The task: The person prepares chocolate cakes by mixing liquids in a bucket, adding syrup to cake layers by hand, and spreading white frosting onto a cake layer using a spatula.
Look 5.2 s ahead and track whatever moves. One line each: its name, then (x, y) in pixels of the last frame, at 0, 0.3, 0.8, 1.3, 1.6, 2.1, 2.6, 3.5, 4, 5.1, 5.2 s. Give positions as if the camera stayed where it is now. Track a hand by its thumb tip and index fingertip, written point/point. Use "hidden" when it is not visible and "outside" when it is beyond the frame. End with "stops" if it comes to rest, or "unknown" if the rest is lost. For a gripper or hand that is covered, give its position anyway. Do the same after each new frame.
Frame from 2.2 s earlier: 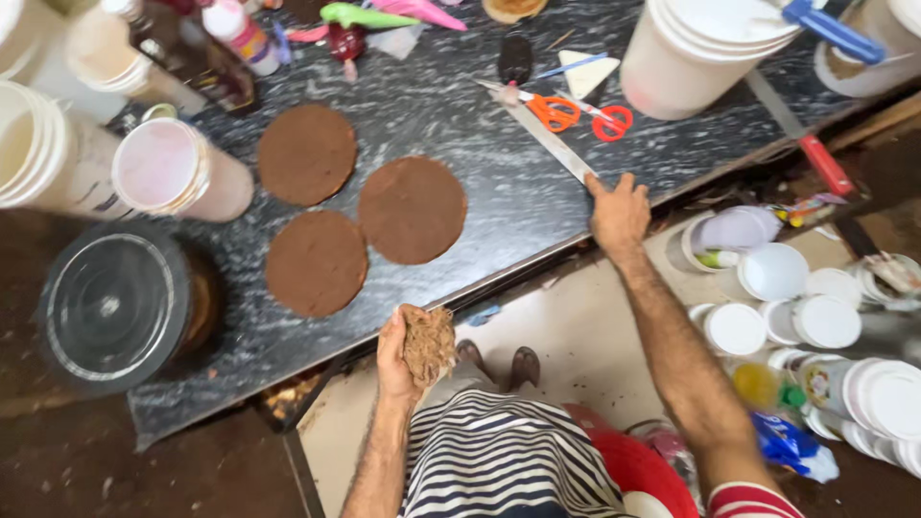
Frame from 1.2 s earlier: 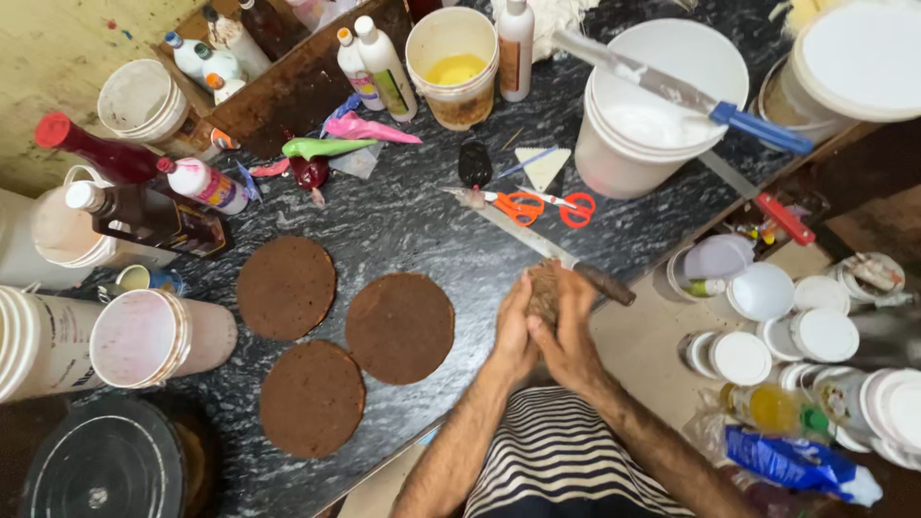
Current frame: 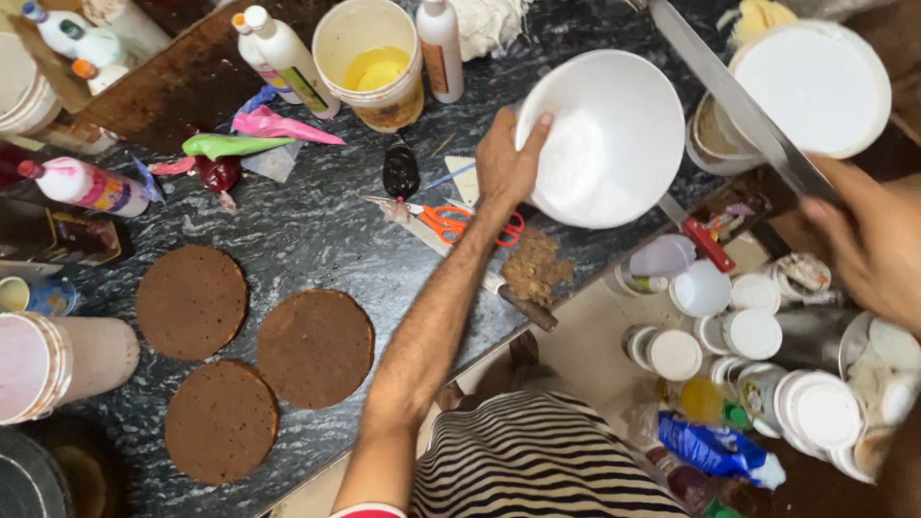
blue-handled icing spatula: (755, 122) (728, 268) (683, 249) (617, 217) (621, 212) (614, 218) (647, 261) (577, 276) (409, 321) (378, 343) (405, 340)
white frosting bucket: (600, 140) (621, 169) (617, 197) (617, 193) (605, 184) (594, 170) (626, 164) (484, 181) stops
round chocolate cake layer: (314, 348) (314, 348) (314, 348) (314, 348) (314, 348) (314, 348) (314, 348) (314, 348) (294, 355) (261, 376) (261, 376)
left hand: (544, 115)/(522, 134) (623, 181)/(596, 144) (631, 215)/(603, 179) (604, 187)/(565, 169) (588, 197)/(551, 175) (584, 174)/(538, 175) (639, 193)/(595, 162) (344, 357)/(306, 376) (307, 359)/(284, 376) (337, 457)/(299, 447) (341, 466)/(298, 449)
right hand: (799, 205)/(795, 160) (784, 337)/(765, 282) (684, 277)/(657, 243) (638, 266)/(633, 239) (652, 258)/(635, 222) (620, 280)/(631, 249) (700, 317)/(670, 275) (566, 321)/(554, 294) (427, 390)/(416, 354) (404, 368)/(378, 350) (415, 372)/(390, 354)

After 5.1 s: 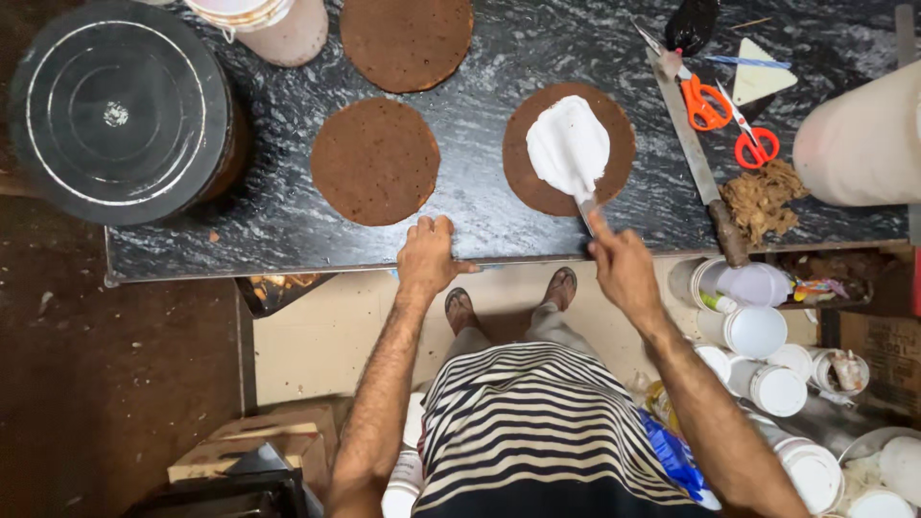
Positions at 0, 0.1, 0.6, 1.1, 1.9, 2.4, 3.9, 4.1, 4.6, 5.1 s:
blue-handled icing spatula: (586, 199) (615, 218) (551, 219) (669, 173) (673, 158) (630, 190) (440, 161) (462, 153) (420, 158) (398, 211)
left hand: (476, 267)/(449, 232) (471, 276)/(447, 233) (454, 259)/(448, 218) (466, 269)/(456, 220) (473, 274)/(460, 224) (470, 273)/(458, 224) (436, 286)/(412, 278) (368, 310)/(351, 310) (332, 269)/(317, 263) (326, 262)/(318, 254)
right hand: (607, 243)/(599, 209) (612, 255)/(604, 221) (568, 259)/(561, 226) (652, 232)/(662, 192) (668, 213)/(671, 184) (622, 220)/(615, 186) (488, 208)/(467, 177) (483, 198)/(461, 163) (456, 208)/(434, 180) (443, 235)/(423, 210)

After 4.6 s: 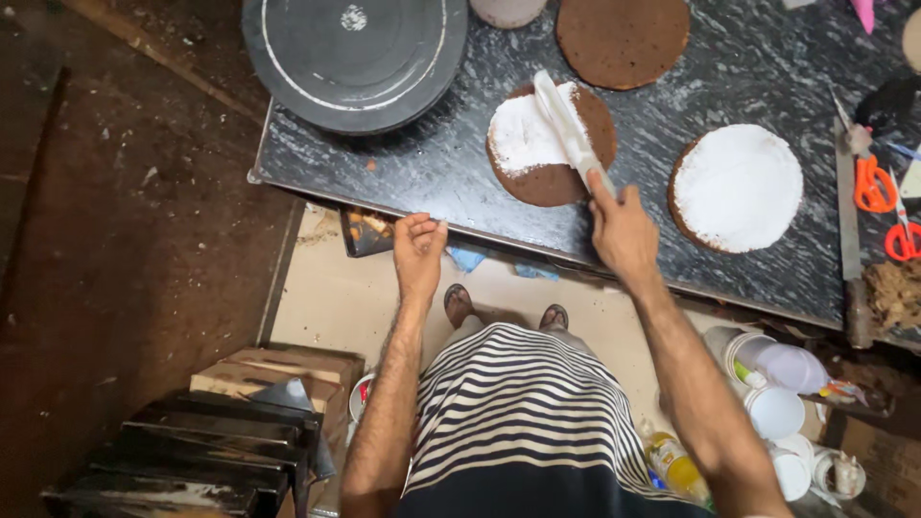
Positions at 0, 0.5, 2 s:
blue-handled icing spatula: (584, 158) (540, 198) (658, 169)
left hand: (444, 228)/(427, 216) (443, 219)/(431, 208) (432, 269)/(423, 260)
right hand: (596, 218)/(588, 184) (575, 237)/(566, 207) (666, 218)/(674, 185)

